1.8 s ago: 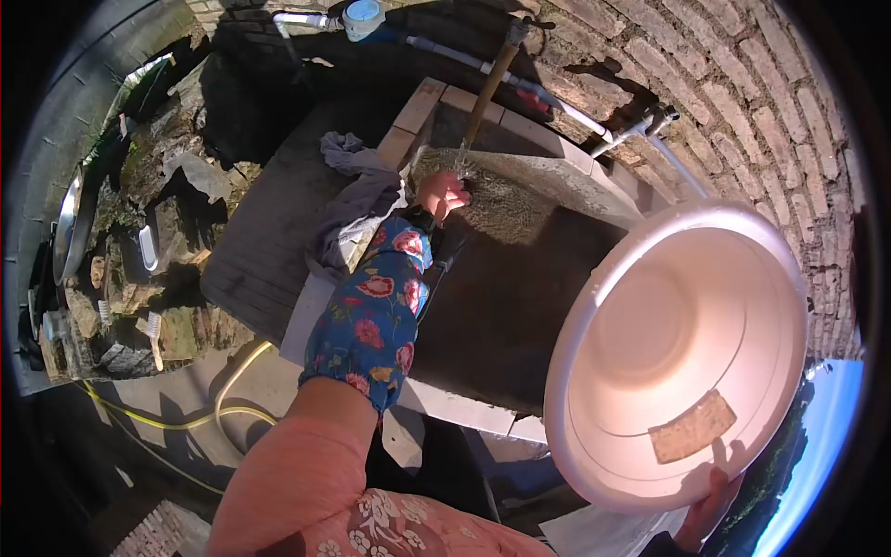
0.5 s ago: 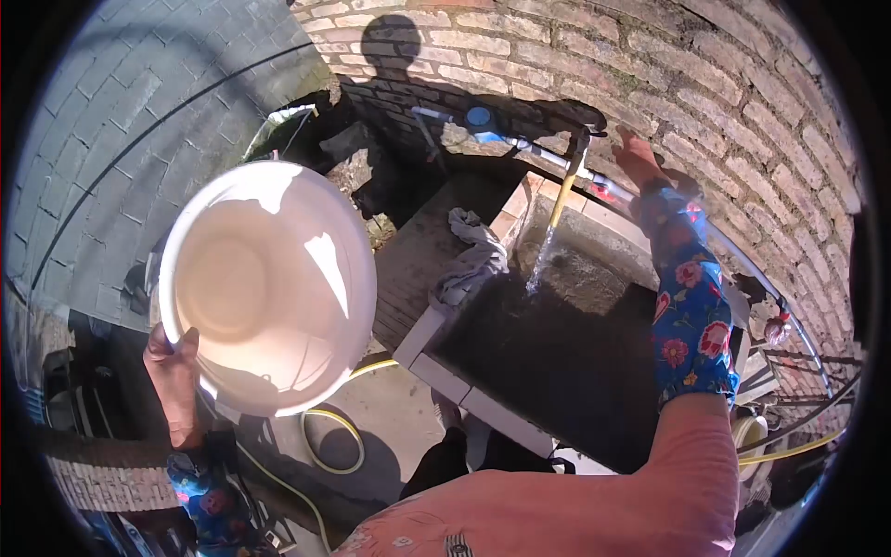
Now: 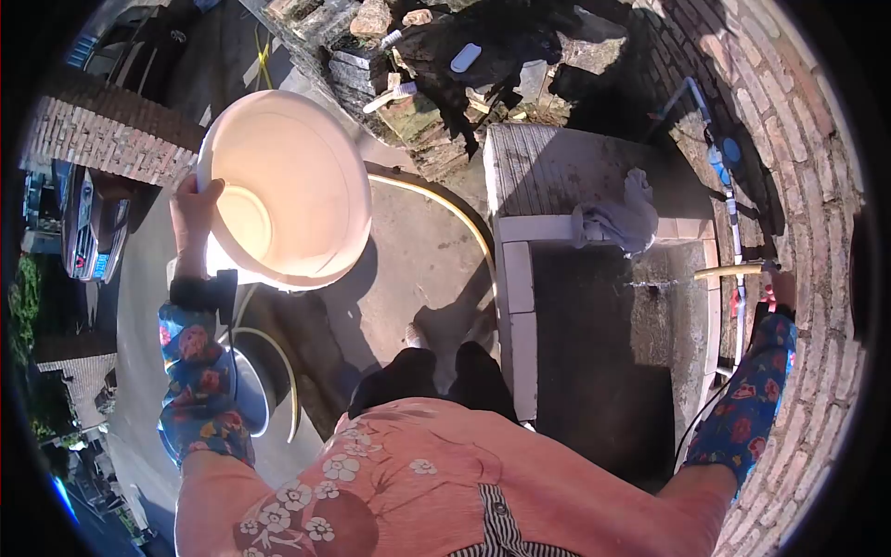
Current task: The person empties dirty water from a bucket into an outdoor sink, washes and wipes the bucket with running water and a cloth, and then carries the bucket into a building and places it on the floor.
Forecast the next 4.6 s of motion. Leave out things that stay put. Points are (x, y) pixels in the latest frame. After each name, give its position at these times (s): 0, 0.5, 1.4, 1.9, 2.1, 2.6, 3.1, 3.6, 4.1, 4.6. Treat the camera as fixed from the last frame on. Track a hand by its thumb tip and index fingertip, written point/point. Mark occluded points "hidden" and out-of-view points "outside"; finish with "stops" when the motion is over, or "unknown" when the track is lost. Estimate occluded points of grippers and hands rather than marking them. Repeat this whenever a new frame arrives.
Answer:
white plastic bucket: (283, 192) (360, 129) (327, 129) (174, 262) (177, 292) (174, 412) (166, 410) (138, 392) (128, 403) (121, 405)
left hand: (218, 176)/(216, 174) (383, 142)/(381, 129) (411, 325)/(402, 310) (169, 252)/(172, 255) (175, 298)/(181, 304) (177, 422)/(180, 426) (165, 430)/(168, 432) (138, 407)/(140, 408) (126, 417)/(131, 419) (119, 414)/(121, 414)
right hand: (770, 263)/(772, 271) (622, 243)/(626, 223) (618, 171)/(637, 167) (271, 130)/(285, 112) (281, 150)/(287, 142) (228, 196)/(236, 190) (183, 227)/(187, 228) (142, 250)/(146, 249) (112, 266)/(115, 265) (101, 298)/(104, 297)

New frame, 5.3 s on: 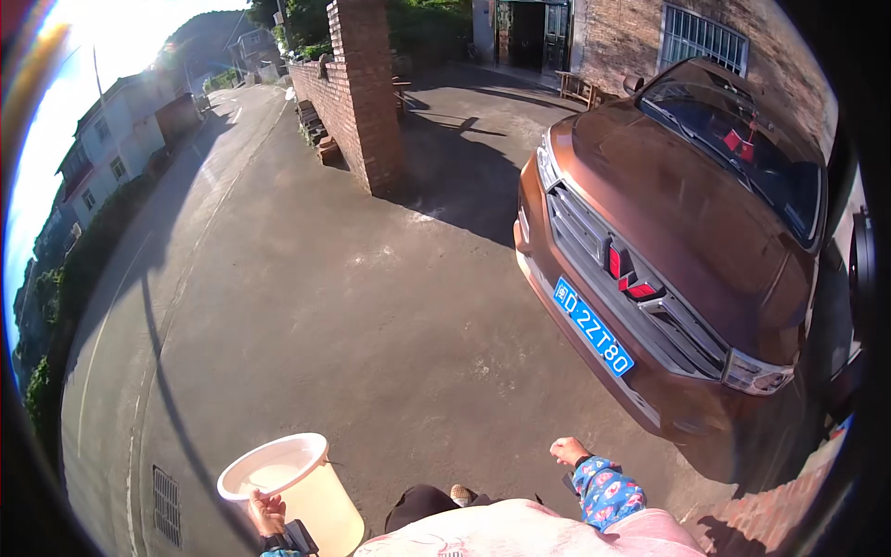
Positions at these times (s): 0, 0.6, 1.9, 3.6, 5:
white plastic bucket: (292, 490) (340, 298) (440, 125) (459, 86) (459, 73)
left hand: (250, 484)/(260, 490) (321, 278)/(323, 285) (434, 117)/(435, 121) (456, 84)/(454, 87) (457, 70)/(456, 72)
right hand: (552, 446)/(552, 449) (491, 260)/(491, 265) (533, 161)/(533, 166) (512, 92)/(513, 93) (490, 66)/(490, 67)

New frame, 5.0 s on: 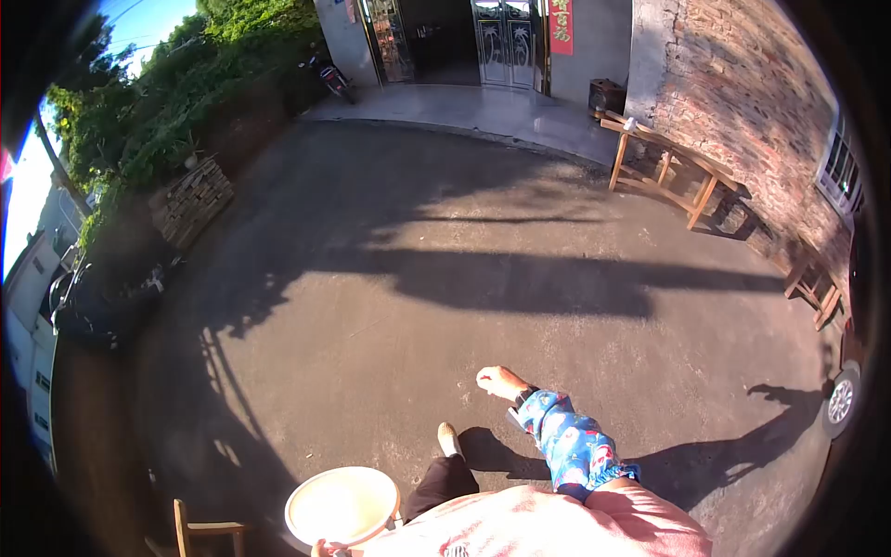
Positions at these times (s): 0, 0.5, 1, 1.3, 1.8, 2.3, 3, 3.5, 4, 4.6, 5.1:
white plastic bucket: (344, 510) (351, 361) (367, 228) (390, 204) (384, 161) (376, 123) (372, 104) (372, 84) (369, 82) (374, 72) (381, 73)
left hand: (328, 523)/(331, 522) (327, 330)/(331, 337) (349, 230)/(350, 237) (372, 188)/(369, 195) (369, 151)/(370, 155) (367, 116)/(369, 120) (365, 98)/(365, 101) (366, 80)/(366, 82) (364, 77)/(363, 79) (369, 66)/(369, 69) (377, 68)/(377, 69)
right hand: (483, 377)/(483, 379) (569, 312)/(569, 314) (527, 203)/(529, 204) (467, 117)/(466, 119) (510, 134)/(509, 136) (450, 89)/(450, 91) (441, 81)/(441, 83) (432, 72)/(432, 74) (420, 62)/(421, 64) (414, 62)/(415, 64) (410, 58)/(411, 60)

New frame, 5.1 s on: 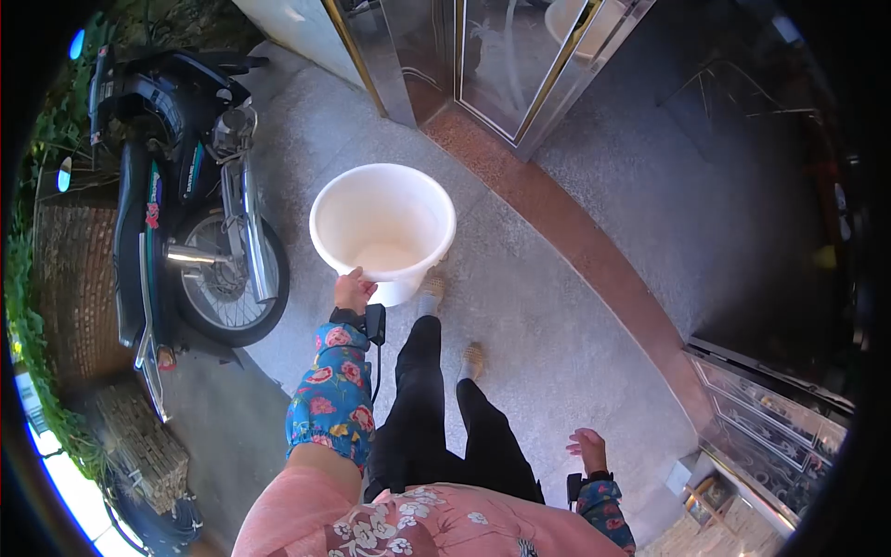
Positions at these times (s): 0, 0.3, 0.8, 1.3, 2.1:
white plastic bucket: (383, 230) (402, 168) (403, 157) stops
left hand: (359, 263)/(360, 261) (380, 196)/(381, 194) (388, 201)/(372, 199) (364, 277)/(364, 279) (772, 239)/(770, 213)
right hand: (577, 431)/(574, 430) (544, 446)/(541, 449) (534, 413)/(535, 412) (563, 440)/(546, 450) (790, 365)/(788, 354)

